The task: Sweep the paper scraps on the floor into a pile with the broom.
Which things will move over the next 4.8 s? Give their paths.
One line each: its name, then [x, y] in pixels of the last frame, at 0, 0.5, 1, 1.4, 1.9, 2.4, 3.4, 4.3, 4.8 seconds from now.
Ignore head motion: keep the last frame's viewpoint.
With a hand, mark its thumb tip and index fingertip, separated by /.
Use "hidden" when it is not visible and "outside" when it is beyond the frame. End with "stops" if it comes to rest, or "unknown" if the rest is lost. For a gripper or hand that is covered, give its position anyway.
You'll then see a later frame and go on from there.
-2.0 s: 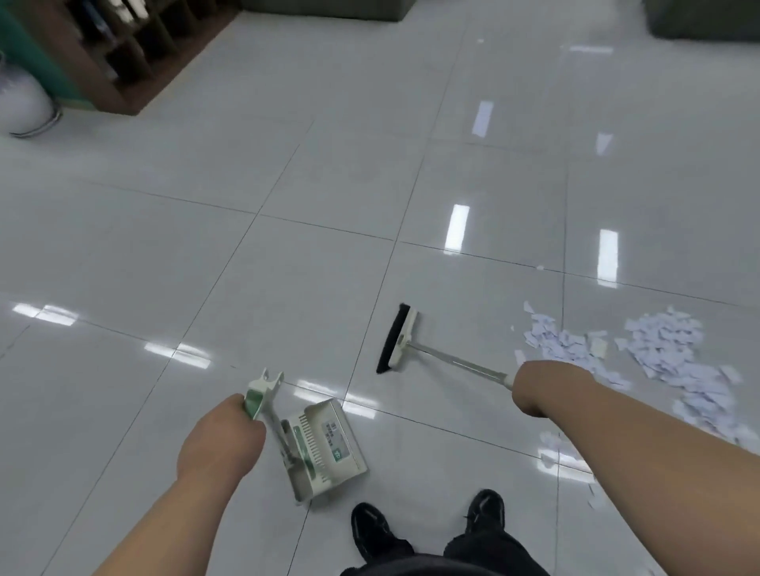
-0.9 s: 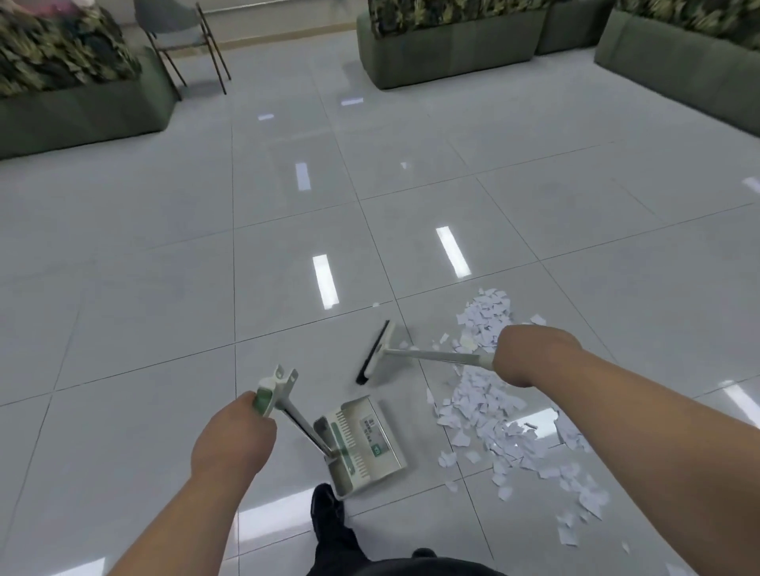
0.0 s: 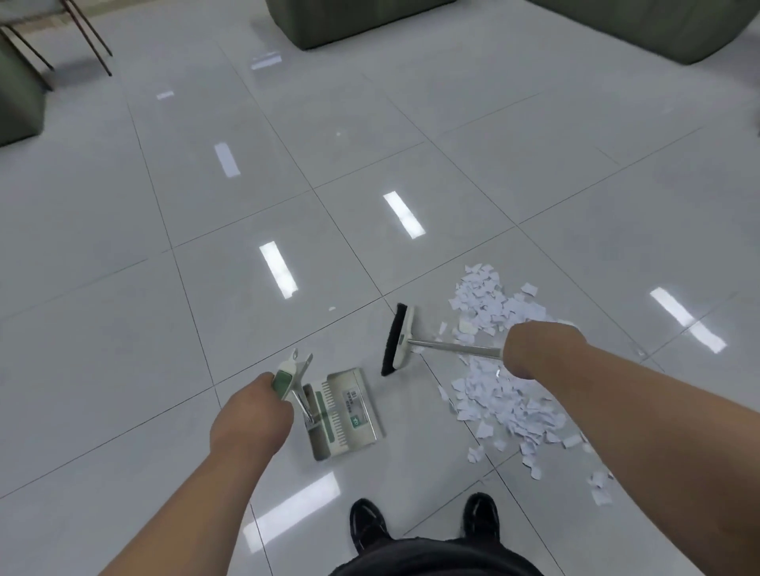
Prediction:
white broom with black bristles: [430, 344] [552, 352] [383, 325] [353, 331] [551, 355] [602, 325] [473, 264] [510, 210] [601, 267]
long-handled dustpan: [335, 416] [405, 435] [352, 421] [320, 423] [428, 442] [528, 414] [332, 315] [417, 273] [475, 281]
pile of white paper scraps: [505, 380] [612, 394] [515, 392] [515, 392] [515, 392] [661, 382] [495, 314] [553, 285] [590, 308]
left hand: [268, 403]/[276, 400] [307, 406]/[316, 399] [246, 415]/[256, 411] [238, 429]/[245, 426] [342, 415]/[350, 414] [400, 384]/[407, 379] [295, 284]/[302, 284] [357, 248]/[364, 248] [422, 233]/[428, 234]
right hand: [529, 355]/[523, 362] [648, 333]/[636, 346] [477, 327]/[474, 333] [426, 349]/[425, 352] [649, 346]/[663, 359] [721, 329]/[720, 339] [540, 265]/[530, 275] [571, 241]/[565, 238] [679, 296]/[668, 304]

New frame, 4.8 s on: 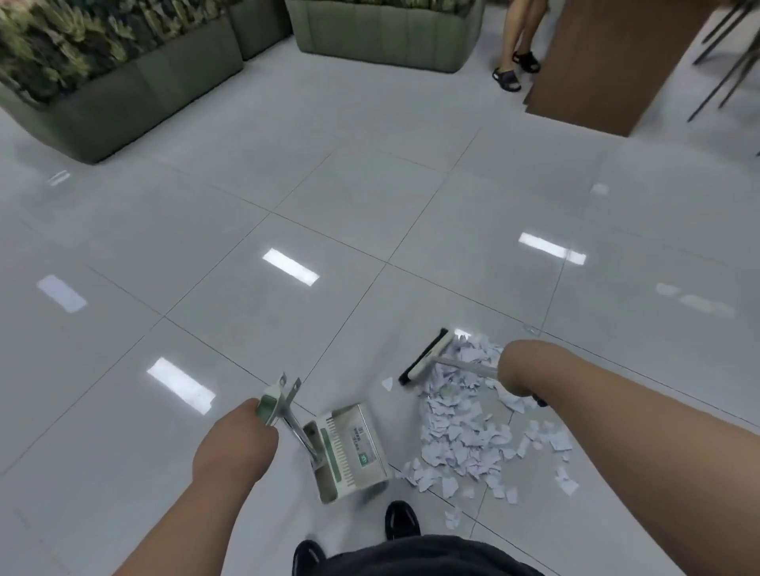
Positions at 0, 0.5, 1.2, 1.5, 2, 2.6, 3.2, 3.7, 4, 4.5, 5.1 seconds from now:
white broom with black bristles: [454, 363] [480, 335] [517, 394] [496, 446] [529, 492] outside [684, 546] outside outside outside outside
long-handled dustpan: [340, 454] [372, 427] [384, 434] [379, 444] [405, 453] [481, 492] [473, 507] [393, 515] [345, 528] [297, 544] [281, 551]
pile of white paper scraps: [463, 416] [466, 412] [466, 420] [446, 447] [488, 423] [488, 423] [579, 482] [477, 558] [407, 570] [373, 544] [357, 538]
left hand: [254, 433]/[263, 428] [292, 398]/[298, 397] [322, 391]/[327, 394] [304, 405]/[309, 409] [332, 429]/[334, 434] [477, 453]/[484, 458] [460, 481]/[467, 486] [307, 519]/[314, 525] [211, 561]/[215, 570] outside outside
right hand: [528, 375]/[524, 380] [562, 391]/[557, 402] [537, 456]/[539, 462] [551, 527]/[549, 536] outside outside outside outside outside outside outside

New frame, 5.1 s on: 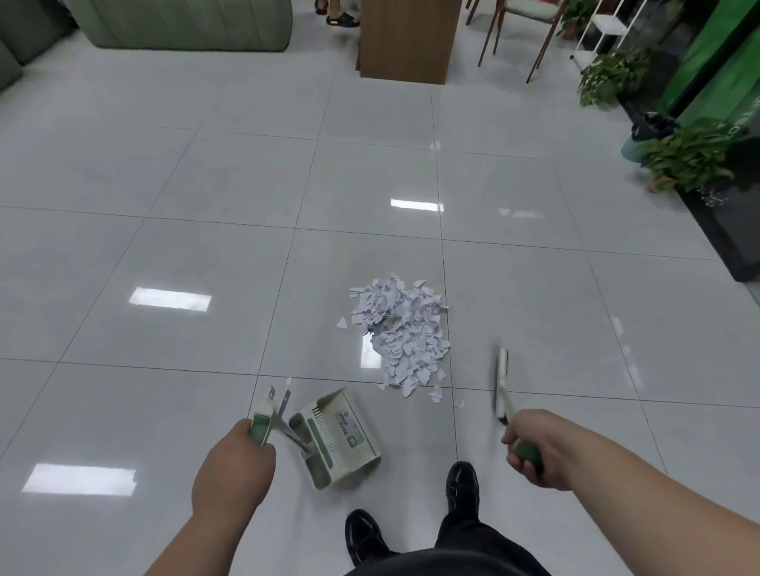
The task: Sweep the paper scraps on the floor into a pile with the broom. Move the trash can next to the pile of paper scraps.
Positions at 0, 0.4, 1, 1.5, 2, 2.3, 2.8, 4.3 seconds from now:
white broom with black bristles: [506, 401] [444, 370] [463, 354] [516, 339] [586, 295] [662, 236] [705, 134] [680, 7]
long-handled dustpan: [329, 441] [324, 440] [351, 426] [366, 409] [409, 407] [409, 407] hidden hidden
left hand: [254, 451]/[258, 451] [252, 456]/[251, 463] [307, 416]/[307, 423] [367, 409]/[325, 407] [485, 309]/[461, 288] [556, 250]/[542, 235] [638, 111]/[631, 103] outside
right hand: [514, 452]/[513, 449] [445, 388]/[448, 386] [478, 388]/[479, 386] [550, 393]/[547, 392] [623, 324]/[600, 315] [700, 221]/[688, 223] [716, 66]/[711, 74] outside

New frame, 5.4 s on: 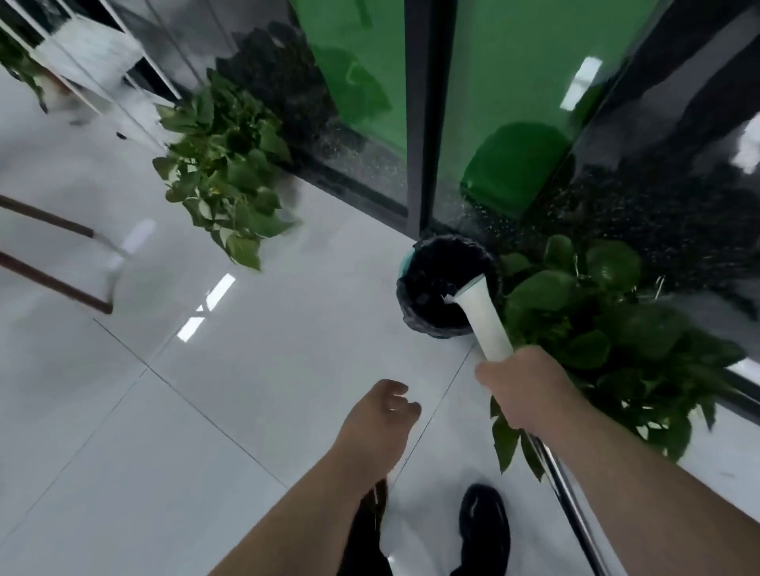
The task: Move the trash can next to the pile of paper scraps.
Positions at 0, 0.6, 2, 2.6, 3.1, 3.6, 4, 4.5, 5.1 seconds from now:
white broom with black bristles: [543, 454] [492, 379] outside hidden hidden hidden hidden hidden hidden
blue trash can with black liner: [444, 285] [448, 284] [468, 264] hidden hidden hidden hidden hidden hidden
left hand: [411, 406]/[409, 389] [431, 319]/[416, 324] [417, 324]/[426, 288] unknown
right hand: [485, 373]/[499, 388] [460, 331]/[465, 335] [719, 366]/[723, 376] unknown

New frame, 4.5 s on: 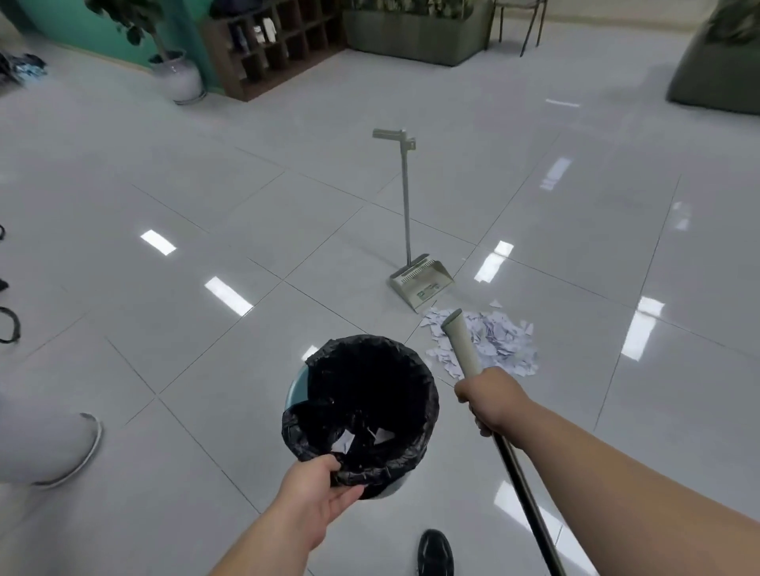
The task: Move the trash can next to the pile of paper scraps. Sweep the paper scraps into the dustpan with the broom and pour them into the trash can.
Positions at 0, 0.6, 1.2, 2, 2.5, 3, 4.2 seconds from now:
white broom with black bristles: [507, 454] [461, 332] [402, 320] [397, 325] [416, 284] [461, 189] [460, 163]
blue trash can with black liner: [361, 411] [353, 307] [350, 310] [355, 317] [362, 317] stops
left hand: [339, 471]/[343, 463] [335, 338]/[337, 340] [337, 336]/[338, 330] [347, 334]/[347, 336] [357, 289]/[350, 291] [400, 159]/[394, 160] [387, 144]/[389, 148]
right hand: [465, 399]/[472, 397] [434, 302]/[435, 304] [387, 306]/[388, 306] [381, 315]/[383, 313] [403, 277]/[403, 278] [439, 176]/[441, 174] [450, 148]/[455, 148]

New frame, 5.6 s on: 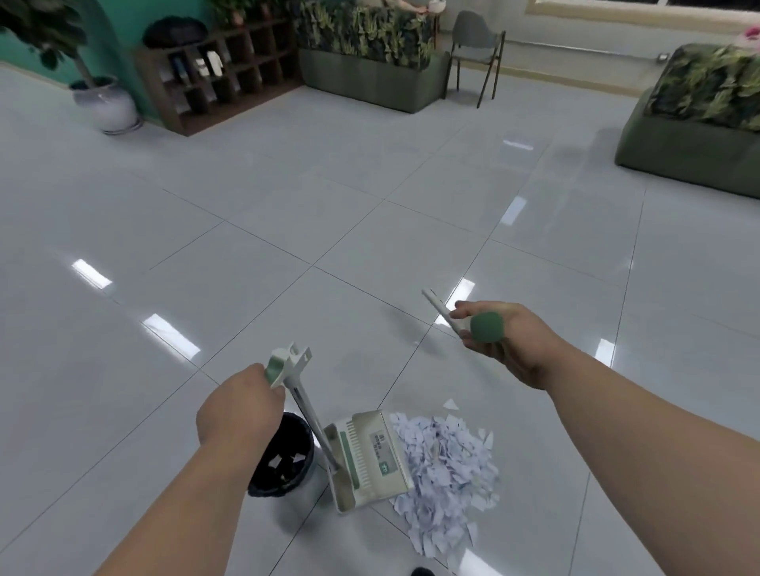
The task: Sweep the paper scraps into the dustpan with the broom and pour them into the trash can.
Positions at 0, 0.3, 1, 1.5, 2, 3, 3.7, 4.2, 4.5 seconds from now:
white broom with black bristles: [457, 323] [383, 339] [390, 369] [473, 372] [503, 369] [472, 469] outside outside outside
long-handled dustpan: [359, 460] [328, 474] [284, 527] [374, 513] [460, 507] outside outside outside outside
pile of white paper scraps: [442, 475] [442, 475] [442, 475] [442, 475] [442, 475] [442, 475] outside outside outside
left hand: [268, 380]/[264, 392] [241, 414]/[235, 428] [204, 474]/[196, 491] [292, 486]/[288, 500] [378, 544]/[383, 565] outside outside outside outside
right hand: [471, 336]/[451, 327] [417, 307]/[413, 315] [406, 448]/[411, 446] [497, 426]/[496, 427] [518, 390]/[511, 388] [514, 505]/[513, 503] outside outside outside

